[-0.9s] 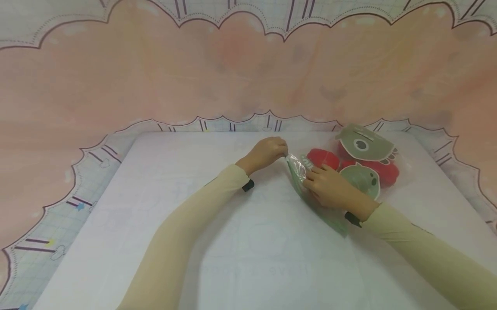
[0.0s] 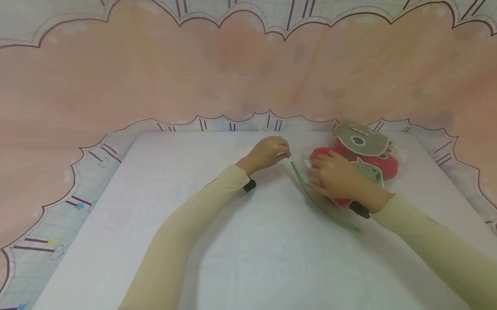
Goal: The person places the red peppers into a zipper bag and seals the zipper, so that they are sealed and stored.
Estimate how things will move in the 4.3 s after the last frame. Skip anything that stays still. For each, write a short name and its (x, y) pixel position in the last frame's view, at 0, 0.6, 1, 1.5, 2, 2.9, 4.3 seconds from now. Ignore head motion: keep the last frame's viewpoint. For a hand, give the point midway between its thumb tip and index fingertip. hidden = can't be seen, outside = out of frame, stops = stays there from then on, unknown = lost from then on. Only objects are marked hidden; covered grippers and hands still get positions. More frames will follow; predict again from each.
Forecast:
clear zipper bag with green cartoon print, holding red peppers: (349, 172) (347, 171) (348, 170) (347, 170) (347, 170) (346, 169) (333, 162)
left hand: (283, 156) (286, 152) (287, 152) (292, 149) (293, 150) (290, 149) (262, 136)
right hand: (304, 179) (292, 161) (297, 158) (300, 158) (304, 158) (307, 159) (302, 185)

